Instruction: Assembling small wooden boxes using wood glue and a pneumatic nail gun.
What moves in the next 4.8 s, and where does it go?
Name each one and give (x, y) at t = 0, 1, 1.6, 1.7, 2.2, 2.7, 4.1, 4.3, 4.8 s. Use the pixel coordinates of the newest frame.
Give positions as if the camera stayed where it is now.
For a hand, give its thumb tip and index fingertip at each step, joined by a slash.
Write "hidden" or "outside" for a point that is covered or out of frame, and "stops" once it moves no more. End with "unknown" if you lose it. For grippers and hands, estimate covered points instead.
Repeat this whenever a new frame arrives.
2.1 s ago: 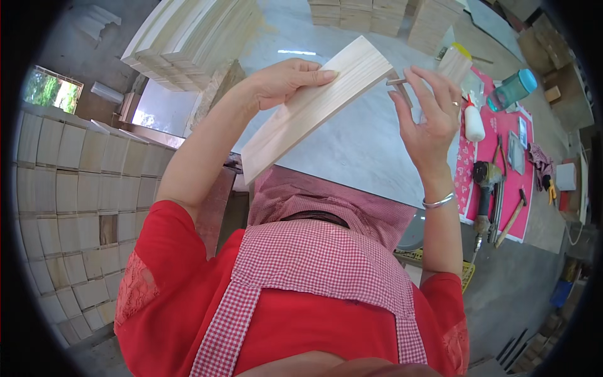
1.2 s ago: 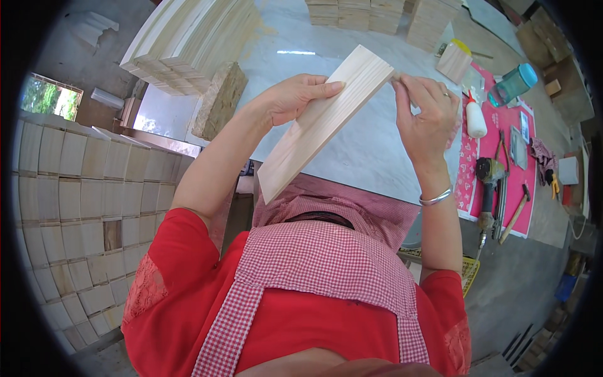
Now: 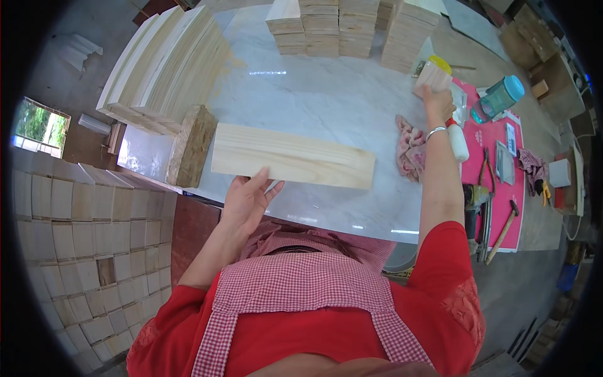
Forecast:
long wooden board with attached end piece: (293, 156) (301, 168) stops
small square wooden end piece: (432, 79) (407, 174) (410, 201) (410, 202) (403, 212) (405, 213) hidden (379, 200) hidden
left hand: (264, 169)/(264, 160) (336, 211)/(336, 201) (370, 184)/(376, 152) (366, 189)/(376, 156) (377, 231)/(380, 206) (368, 200)/(376, 159) (363, 215)/(383, 167) stops
right hand: (424, 86)/(446, 95) (398, 190)/(407, 189) (399, 207)/(397, 208) (402, 207)/(399, 209) (390, 214)/(405, 201) (397, 214)/(402, 207) unknown

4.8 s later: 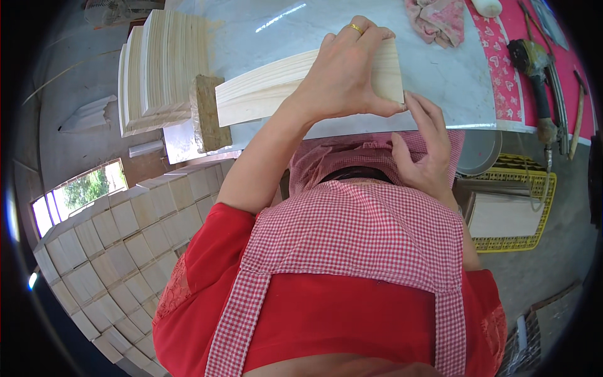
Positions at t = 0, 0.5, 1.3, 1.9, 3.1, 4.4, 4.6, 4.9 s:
long wooden board with attached end piece: (294, 79) (293, 78) (293, 79) (291, 81) (280, 94) (286, 85) (286, 84) (298, 84)
pneumatic nail gun: (530, 66) (530, 66) (530, 66) (524, 59) (493, 94) (440, 14) (434, 13) (508, 13)
left hand: (393, 104)/(390, 37) (390, 107)/(387, 36) (391, 106)/(384, 37) (395, 99)/(385, 38) (402, 98)/(390, 32) (409, 94)/(389, 40) (409, 94)/(389, 38) (349, 66)/(325, 25)
right hand: (398, 137)/(407, 95) (451, 21)/(452, 12) (439, 106)/(429, 84) (504, 57)/(521, 50) (502, 133)/(511, 82) (476, 47)/(470, 18) (472, 45)/(466, 14) (520, 51)/(529, 33)

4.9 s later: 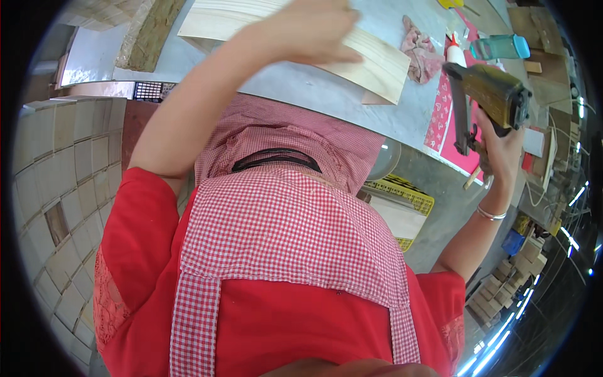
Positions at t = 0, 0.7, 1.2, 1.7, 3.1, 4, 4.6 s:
long wooden board with attached end piece: (306, 36) (300, 42) (296, 40) (284, 44) (270, 40) (312, 45) (322, 44)
small square wooden end piece: (377, 97) (403, 75) (406, 75) (403, 73) (412, 69) (402, 72) (402, 71)
pneumatic nail gun: (490, 96) (467, 121) hidden hidden (468, 127) stops
white glue bottle with red nozzle: (455, 53) (455, 53) (458, 59) (440, 29) outside (467, 133) (474, 100)
left hand: (355, 51)/(364, 10) (323, 82)/(330, 70) (326, 86)/(328, 63) (233, 43)/(221, 35) (235, 42)/(227, 36) (221, 40)/(211, 42) (215, 41)/(207, 45)
right hand: (477, 115)/(487, 109) (465, 132)/(479, 128) (451, 61)/(468, 68) (464, 48)/(465, 47) (294, 7)/outside (470, 149)/(489, 133) (466, 110)/(489, 102)

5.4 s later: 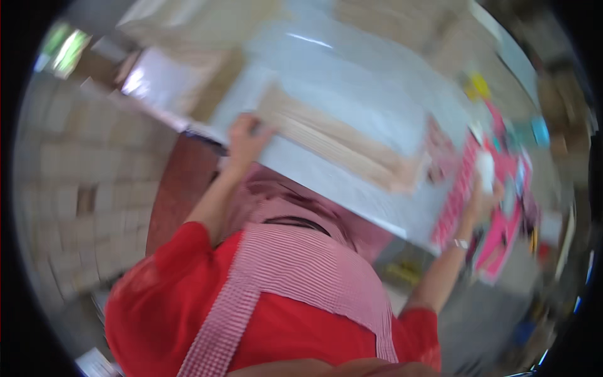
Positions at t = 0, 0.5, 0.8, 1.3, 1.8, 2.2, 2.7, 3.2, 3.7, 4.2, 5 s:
small square wooden end piece: (408, 172) (408, 172) (408, 172) (408, 172) (408, 172) (408, 172) (408, 172) (406, 168) (404, 170) (406, 172) (420, 175)
long plain wooden board: hidden outside outside outside (389, 97) (419, 193) (355, 135) (363, 125) stops
left hand: (272, 130)/(258, 122) outside outside outside (295, 64)/(302, 53) (403, 236)/(423, 182) (374, 196)/(415, 148) (385, 178)/(421, 142) stops
right hand: (479, 173)/(494, 181) (484, 170)/(492, 174) (485, 199)/(493, 200) (477, 162)/(486, 153) (463, 153)/(469, 142) (418, 174)/(427, 168) (403, 196)/(444, 168) (378, 186)/(412, 149) (379, 187)/(410, 149) (378, 186)/(411, 150) (365, 214)/(409, 179)

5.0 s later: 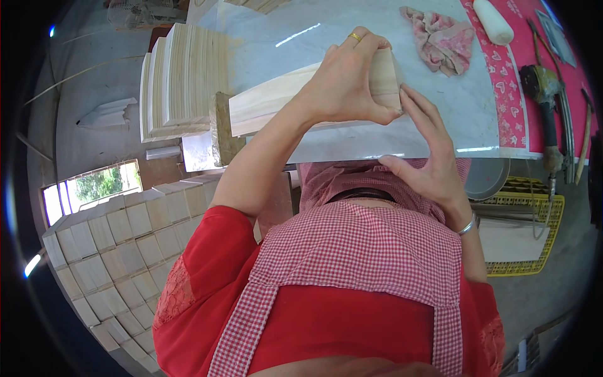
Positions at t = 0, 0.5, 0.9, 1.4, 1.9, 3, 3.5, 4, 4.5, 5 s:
small square wooden end piece: (399, 80) (401, 80) (404, 88) (401, 86) hidden (387, 119) hidden hidden hidden (409, 101)
pneumatic nail gun: (541, 91) (541, 91) (541, 91) (541, 91) (543, 85) (466, 93) (464, 78) (440, 19) (437, 8) (513, 49)
long plain wooden board: (297, 90) (297, 92) (296, 93) (299, 90) (301, 87) (307, 87) (313, 83) (314, 81) (317, 81) (325, 84)
right hand: (388, 158)/(403, 92) (382, 156)/(403, 94) (377, 135)/(404, 59) (394, 182)/(416, 110) (540, 106)/(558, 94) (490, 126)/(485, 85) (491, 113)/(485, 72) (468, 57)/(469, 24) (464, 45)/(464, 13) (523, 82)/(524, 53)

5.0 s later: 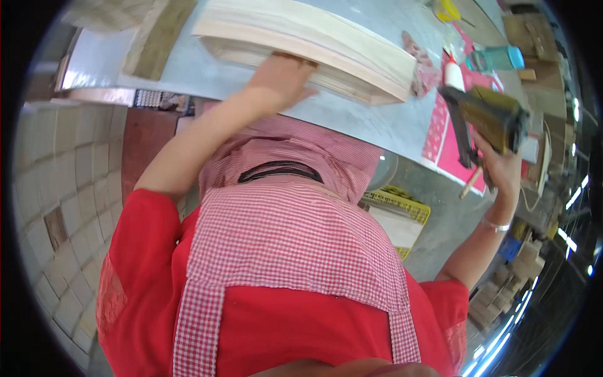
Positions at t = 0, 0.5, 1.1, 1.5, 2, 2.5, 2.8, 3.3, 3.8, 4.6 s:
long wooden board with attached end piece: (325, 80) (356, 113) (280, 93) (260, 88) (258, 89) (231, 90) (237, 89) (234, 89) (234, 88) (261, 95)
small square wooden end piece: (388, 98) (417, 126) (382, 119) (367, 113) (364, 109) (344, 106) (347, 106) (346, 108) (345, 105) (364, 112)
pneumatic nail gun: (488, 118) (496, 134) (463, 66) (433, 37) (398, 6) (409, 5) (396, 3) outside outside (397, 25)
long plain wooden board: (311, 40) (367, 62) (345, 65) (337, 68) (340, 69) (325, 67) (329, 66) (327, 61) (327, 61) (355, 74)
left hand: (317, 95)/(318, 70) (354, 117)/(356, 94) (292, 17)/(295, 30) (296, 22)/(283, 31) (296, 29)/(296, 35) (281, 77)/(291, 14) (286, 74)/(294, 17) (286, 74)/(293, 19) (286, 75)/(293, 19) (289, 83)/(289, 21)
right hand: (478, 133)/(485, 120) (487, 155)/(495, 145) (459, 109)/(469, 76) (442, 83)/(446, 46) (407, 57)/(406, 28) (415, 57)/(416, 32) (403, 52)/(401, 26) (383, 15)/outside (379, 8)/outside (406, 87)/(404, 47)

